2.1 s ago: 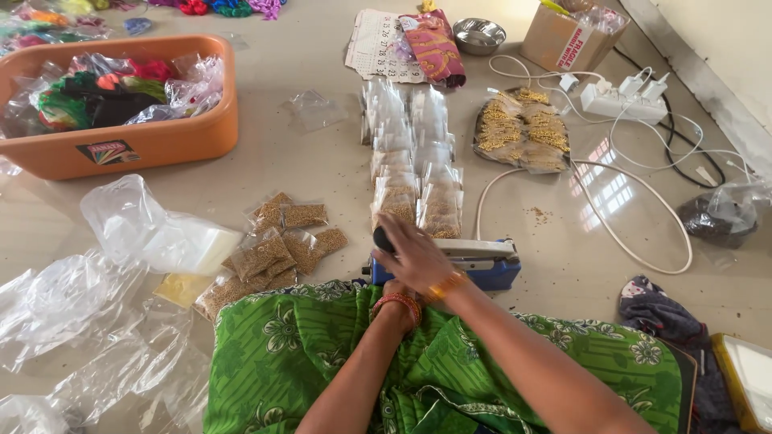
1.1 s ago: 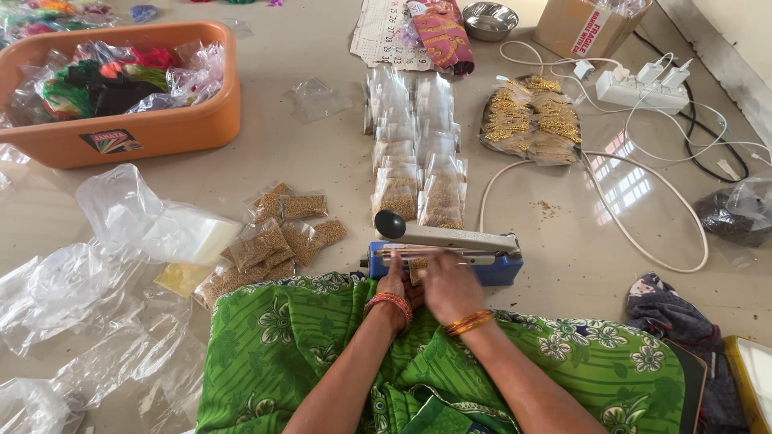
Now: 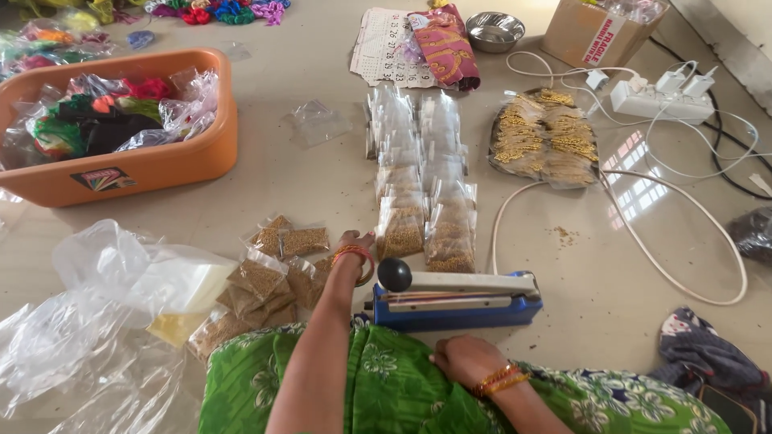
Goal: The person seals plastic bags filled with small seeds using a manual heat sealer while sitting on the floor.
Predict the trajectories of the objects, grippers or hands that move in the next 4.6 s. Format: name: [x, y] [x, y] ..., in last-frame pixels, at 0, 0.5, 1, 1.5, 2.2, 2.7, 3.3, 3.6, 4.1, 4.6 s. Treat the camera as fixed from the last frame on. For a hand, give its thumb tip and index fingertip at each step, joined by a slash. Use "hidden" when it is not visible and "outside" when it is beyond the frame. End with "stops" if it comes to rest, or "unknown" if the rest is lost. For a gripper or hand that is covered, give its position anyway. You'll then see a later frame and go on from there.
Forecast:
heat sealer arm with black knob: [456, 282] [456, 282] [456, 282] [456, 282] [456, 282] [456, 282] [456, 282] [456, 282] [462, 294] [440, 294]
small clear bag of seeds: [399, 236] [401, 228] [362, 258] [450, 315] [441, 315] [442, 315] [443, 312] [446, 312] stops
left hand: [373, 233]/[358, 235] [371, 225]/[373, 225] [319, 237]/[325, 237] [408, 284]/[411, 286] [407, 299]/[405, 297] [409, 296]/[391, 300] [423, 305]/[423, 313] [427, 305]/[429, 311] [434, 311]/[431, 311] [408, 303]/[422, 304]
right hand: [433, 360]/[447, 361] [426, 360]/[437, 358] [460, 312]/[462, 317] [483, 309]/[474, 302] [465, 302]/[466, 300] [461, 299]/[466, 300] [463, 295]/[470, 294] [472, 293]/[480, 295] [359, 274]/[374, 250] [333, 298]/[362, 298]

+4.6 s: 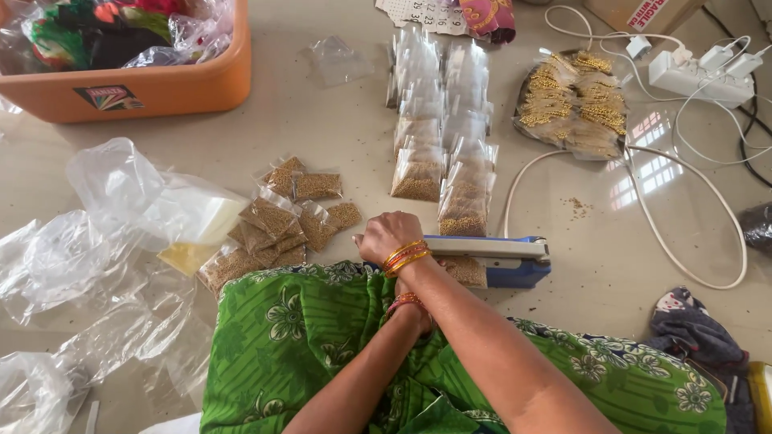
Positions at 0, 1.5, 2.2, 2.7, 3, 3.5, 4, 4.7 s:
heat sealer arm with black knob: [456, 246] [483, 240] stops
small clear bag of seeds: [460, 269] [435, 268] [431, 275] [435, 280] [262, 234] [274, 219] stops
left hand: [420, 254]/[434, 257] [418, 251]/[434, 262] [404, 252]/[427, 269] [416, 266]/[412, 272] [300, 209]/[270, 198] [406, 208]/[407, 159] [402, 199]/[411, 165] [407, 175]/[401, 166]
right hand: [353, 239]/[380, 242] [428, 281]/[443, 246] [436, 285]/[448, 258] [551, 236]/[541, 227] [462, 274]/[466, 272] [430, 321]/[433, 308] [420, 320]/[424, 311] [427, 313]/[432, 305]

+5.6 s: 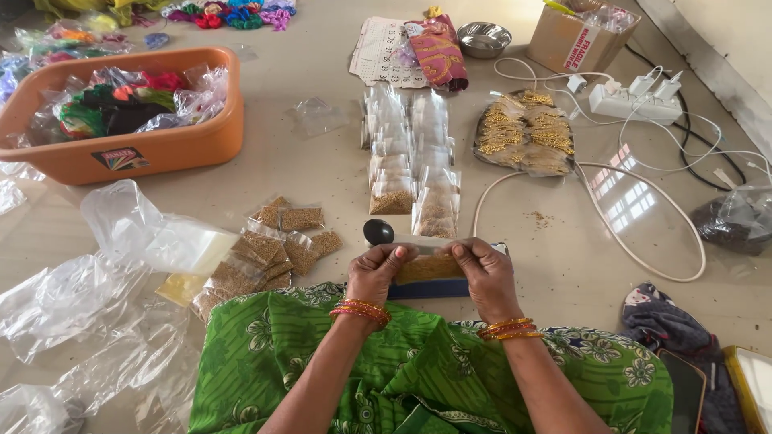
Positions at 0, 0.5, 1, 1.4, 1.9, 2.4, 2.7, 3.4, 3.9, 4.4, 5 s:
small clear bag of seeds: [426, 264] [419, 279] [426, 279] [426, 280] [428, 282] [441, 275] [437, 272] [443, 273] [423, 282] [443, 278] [437, 280]
left hand: [400, 249]/[409, 248] [395, 258]/[402, 259] [407, 259]/[393, 272] [418, 270]/[414, 284] [423, 272]/[423, 284] [404, 273]/[411, 277] [398, 263]/[411, 268] [398, 268]/[410, 270] [417, 268]/[427, 278] [389, 263]/[415, 278] [425, 280]/[423, 289]
right hand: [454, 248]/[442, 250] [443, 267]/[439, 268] [441, 265]/[444, 263] [444, 263]/[450, 266] [449, 255]/[457, 259] [329, 248]/[344, 227] [332, 250]/[357, 251] [336, 241]/[351, 215] [426, 277]/[428, 265] [410, 287]/[410, 257] [479, 257]/[482, 259]

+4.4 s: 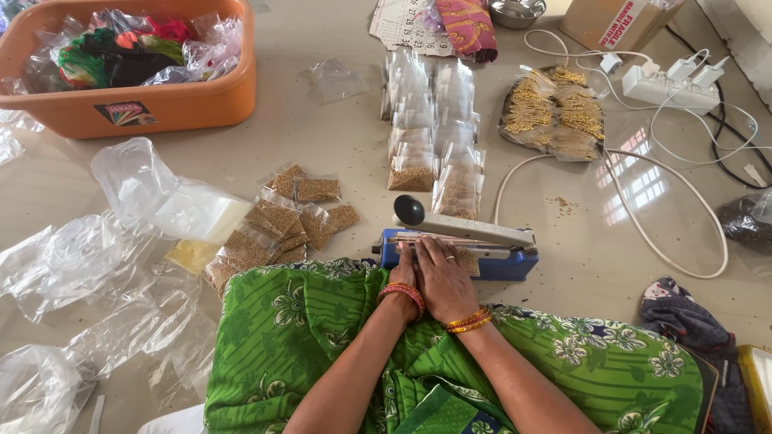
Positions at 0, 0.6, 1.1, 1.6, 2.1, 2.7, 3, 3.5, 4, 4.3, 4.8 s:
small clear bag of seeds: [452, 260] [448, 262] [241, 192] [245, 161] stops
small clear bag of seeds: [456, 204] [456, 204] [456, 204] [446, 210] [451, 191] [428, 295] [418, 299] [427, 287] [426, 283] [422, 276] [431, 261]
small clear bag of seeds: hidden hidden hidden [444, 195] [448, 183] [425, 305] [415, 307] [425, 297] stops
left hand: [399, 242]/[423, 259] [437, 262]/[434, 271] [306, 240]/[306, 233] [437, 318]/[425, 328] [440, 316]/[441, 309] [441, 327]/[425, 327] [437, 326]/[422, 325] [412, 283]/[398, 274] [403, 273]/[400, 269] [402, 258]/[399, 255] [403, 242]/[395, 245]
right hand: [421, 268]/[422, 238] [495, 242]/[496, 243] [463, 181]/[473, 172] [452, 216]/[461, 185] [458, 193]/[462, 187] [442, 290]/[450, 282] [433, 295]/[437, 285] [455, 283]/[467, 289] [452, 298]/[462, 294] [442, 275]/[443, 274] [451, 250]/[456, 251]

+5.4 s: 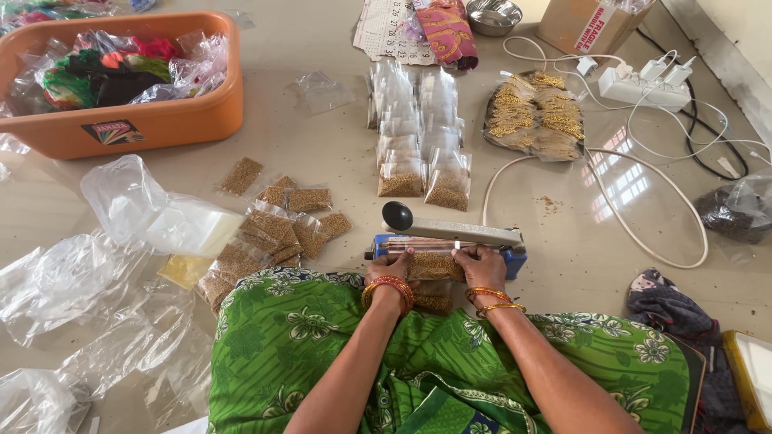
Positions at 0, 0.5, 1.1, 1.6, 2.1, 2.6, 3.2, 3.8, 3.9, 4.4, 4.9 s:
heat sealer arm with black knob: [452, 230] [452, 230] [437, 234] [440, 231] [454, 240] [454, 228] stops
small clear bag of seeds: [432, 263] [434, 262] [444, 261] [442, 257] [433, 259] [422, 261] [424, 261] [416, 263] [389, 264] [249, 239] [249, 239]
left hand: [410, 248]/[405, 258] [409, 253]/[408, 259] [395, 255]/[400, 254] [388, 256]/[394, 250] [402, 259]/[403, 257] [407, 254]/[409, 258] [390, 249]/[406, 258] [407, 257]/[401, 255] [359, 253]/[358, 251] [409, 284]/[402, 277] [416, 294]/[408, 282]
right hand: [454, 252]/[459, 254] [464, 251]/[470, 256] [329, 222]/[339, 189] [329, 229]/[353, 213] [374, 238]/[381, 205] [423, 268]/[436, 242] [434, 262]/[449, 246] [486, 239]/[480, 250] [478, 259]/[476, 266] [455, 301]/[460, 293] [453, 305]/[458, 297]

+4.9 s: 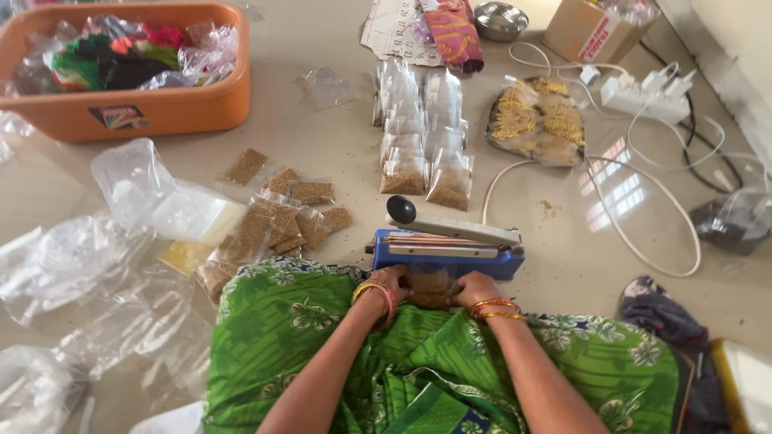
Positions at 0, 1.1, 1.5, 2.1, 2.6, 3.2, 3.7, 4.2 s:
heat sealer arm with black knob: [455, 227] [455, 227] [455, 227] [455, 227] [455, 227] [447, 233] [437, 234] [440, 235]
small clear bag of seeds: [429, 287] [420, 265] [424, 258] [428, 267] [431, 261] [417, 269] [437, 256] [441, 257]
left hand: [415, 292]/[407, 280] [404, 246]/[399, 243] [408, 247]/[405, 248] [410, 249]/[403, 250] [413, 250]/[410, 260] [413, 258]/[413, 262] [391, 265]/[393, 253] [403, 257]/[405, 257]
right hand: [451, 302]/[456, 295] [444, 255]/[438, 251] [452, 248]/[446, 246] [445, 256]/[447, 255] [451, 253]/[457, 251] [397, 218]/[407, 205] [340, 232]/[360, 221] [336, 221]/[362, 217]

